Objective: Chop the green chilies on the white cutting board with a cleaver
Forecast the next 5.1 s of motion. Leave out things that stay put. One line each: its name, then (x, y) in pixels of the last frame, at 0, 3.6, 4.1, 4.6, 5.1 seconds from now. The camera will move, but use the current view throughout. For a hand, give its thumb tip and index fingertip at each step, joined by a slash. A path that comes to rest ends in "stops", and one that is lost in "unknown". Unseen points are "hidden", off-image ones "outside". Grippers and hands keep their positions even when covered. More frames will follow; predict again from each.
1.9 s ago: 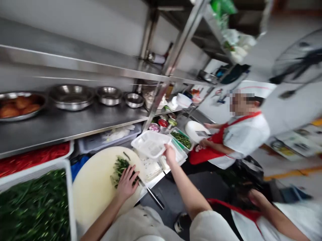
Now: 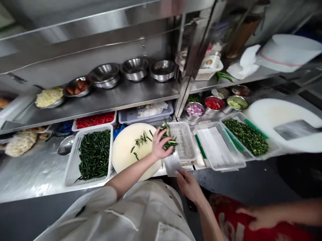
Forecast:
steel cleaver with black handle: hidden (191, 155) (184, 158) (177, 162) (170, 165)
pile of sliced green chili strips: (167, 137) (176, 139) stops
single small green chili piece: hidden (132, 159) (132, 159) (134, 159) (138, 154)
left hand: (172, 146)/(171, 139) (165, 147)/(165, 148) (131, 137)/(134, 133) (132, 161)/(132, 160) (138, 156)/(139, 155)

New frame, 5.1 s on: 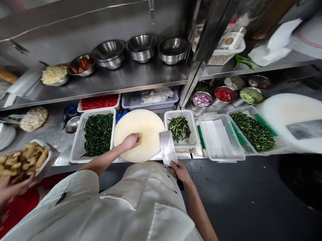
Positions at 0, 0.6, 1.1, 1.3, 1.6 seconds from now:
left hand: (139, 140)/(140, 139) (137, 134)/(137, 133) (130, 107)/(132, 104) (128, 99)/(126, 95) (120, 118)/(123, 118)

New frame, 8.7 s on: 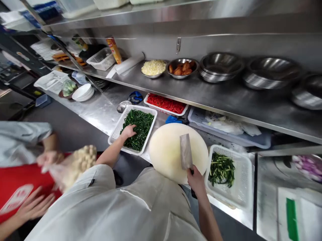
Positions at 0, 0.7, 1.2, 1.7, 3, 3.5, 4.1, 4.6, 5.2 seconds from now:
handful of whole green chilies: (131, 133) (175, 141) (175, 141) (171, 140) stops
clear green-latched tub of chopped chilies: hidden outside outside outside outside outside outside (247, 98) (251, 96)
clear green-latched tub lined with white paper: (302, 218) (302, 218) (302, 218) outside (279, 210) stops
left hand: (134, 134)/(135, 128) (171, 148)/(180, 144) (188, 156)/(193, 148) (187, 155)/(185, 154) (187, 153)/(185, 154) stops
right hand: (187, 168)/(185, 168) (190, 172)/(188, 173) (181, 167)/(183, 164) outside outside unknown

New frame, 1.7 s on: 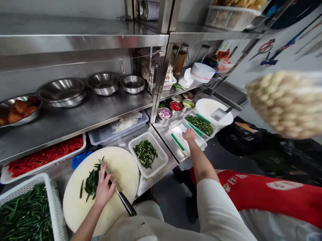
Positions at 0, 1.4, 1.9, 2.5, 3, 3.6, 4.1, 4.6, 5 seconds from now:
steel cleaver with black handle: (115, 186) (115, 186) (115, 186) (115, 186) (115, 186) (115, 186) (117, 177) (108, 173) (113, 181)
handful of whole green chilies: (94, 181) (94, 181) (94, 181) (94, 181) (94, 181) (94, 181) (101, 181) (104, 175) (96, 185)
clear green-latched tub of chopped chilies: (200, 125) (188, 130) (176, 129) (149, 126) (95, 112) stops
clear green-latched tub lined with white paper: (186, 137) (173, 147) stops
left hand: (115, 178)/(115, 179) (114, 177)/(114, 179) (112, 181)/(114, 182) (113, 181)/(115, 180) (112, 180)/(114, 180) (112, 178)/(113, 179) (102, 179)/(98, 171) (101, 183)/(90, 175) (92, 189)/(86, 178)
right hand: (182, 132)/(187, 129) (193, 139)/(194, 140) unknown

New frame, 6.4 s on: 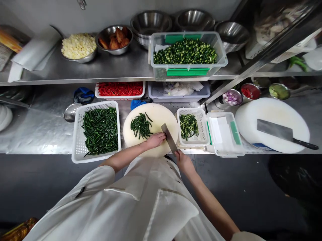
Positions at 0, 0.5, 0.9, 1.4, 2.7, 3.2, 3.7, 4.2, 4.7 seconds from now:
steel cleaver with black handle: (171, 141) (170, 148) (173, 145) (171, 144) (169, 144) (168, 149) (173, 147) (166, 137) (171, 148)
left hand: (164, 140)/(166, 140) (151, 122)/(153, 122) (162, 138)/(164, 137) (163, 140)/(165, 140) (162, 142)/(164, 142) (152, 135)/(152, 134) (163, 145)/(165, 144) (162, 145)/(165, 144) (145, 137)/(147, 135)
right hand: (177, 153)/(176, 154) (177, 158)/(175, 162) (179, 157)/(177, 160) (177, 156)/(177, 157) (175, 155)/(173, 158) (176, 160)/(175, 167) (181, 158)/(181, 162) (173, 148)/(172, 150) (179, 159)/(180, 163)

